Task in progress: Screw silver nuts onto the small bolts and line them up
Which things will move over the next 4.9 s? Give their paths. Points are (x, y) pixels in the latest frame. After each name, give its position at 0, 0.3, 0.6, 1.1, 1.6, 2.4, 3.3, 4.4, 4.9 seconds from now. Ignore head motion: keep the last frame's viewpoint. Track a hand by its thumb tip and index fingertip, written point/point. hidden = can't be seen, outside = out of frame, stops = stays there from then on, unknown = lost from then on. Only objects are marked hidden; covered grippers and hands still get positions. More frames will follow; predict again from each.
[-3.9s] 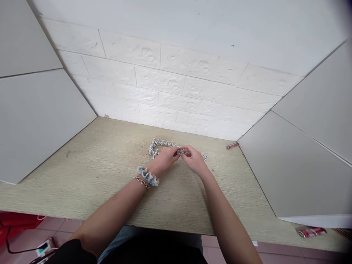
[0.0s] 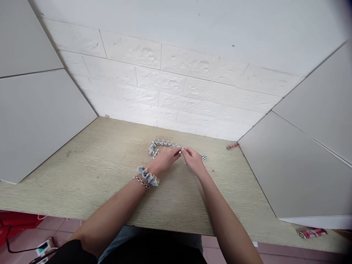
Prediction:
left hand: (182, 154)/(183, 154) (181, 154)/(184, 153) (182, 154)/(182, 154) (182, 156)/(185, 153) (182, 154)/(183, 153) (181, 153)/(182, 152) (182, 154)/(184, 151) (179, 147)/(176, 157) (179, 150)/(177, 158)

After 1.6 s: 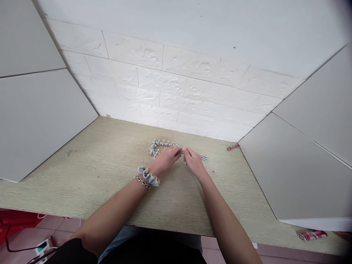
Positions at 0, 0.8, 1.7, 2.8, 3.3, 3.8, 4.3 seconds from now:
left hand: (182, 154)/(183, 154) (181, 154)/(183, 152) (182, 155)/(185, 151) (180, 148)/(176, 157) (179, 150)/(177, 158) (176, 162)/(175, 169) (179, 178)/(174, 185)
right hand: (183, 150)/(181, 156) (182, 152)/(181, 154) (182, 152)/(179, 154) (180, 153)/(178, 153) (181, 153)/(180, 157) (180, 156)/(178, 159) (178, 161)/(179, 165)

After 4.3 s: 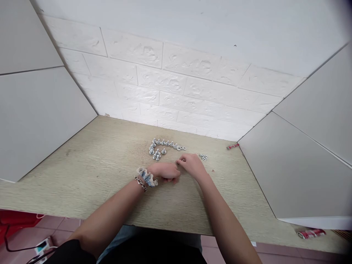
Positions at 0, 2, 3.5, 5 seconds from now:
small silver bolt: hidden hidden (182, 159) (180, 152)
left hand: (179, 177)/(174, 185) (189, 201)/(185, 206) (184, 155)/(177, 163) (182, 149)/(179, 158)
right hand: (178, 161)/(179, 164) (165, 164)/(163, 163) (187, 152)/(183, 150) (181, 154)/(180, 155)

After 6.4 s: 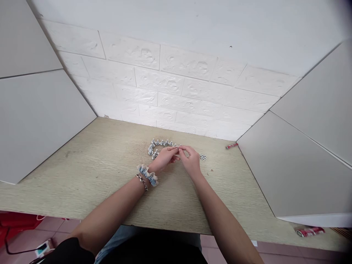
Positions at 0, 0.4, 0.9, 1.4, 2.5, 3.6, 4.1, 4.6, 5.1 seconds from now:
left hand: (182, 149)/(183, 151) (177, 147)/(179, 146) (179, 145)/(180, 149) (181, 150)/(181, 151) (179, 156)/(182, 157) stops
right hand: (181, 150)/(177, 149) (177, 154)/(173, 153) (183, 149)/(178, 148) (202, 154)/(200, 156) (182, 154)/(178, 151) (182, 154)/(177, 151) stops

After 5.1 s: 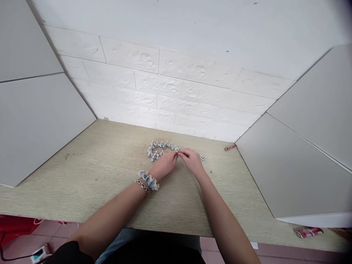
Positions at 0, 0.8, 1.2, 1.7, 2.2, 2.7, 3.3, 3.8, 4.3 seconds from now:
right hand: (180, 153)/(176, 153) (181, 154)/(177, 150) (179, 154)/(179, 155) (181, 154)/(180, 157) (180, 154)/(180, 160) (180, 157)/(175, 153) (180, 158)/(176, 153) (187, 149)/(188, 162) (181, 159)/(175, 155)

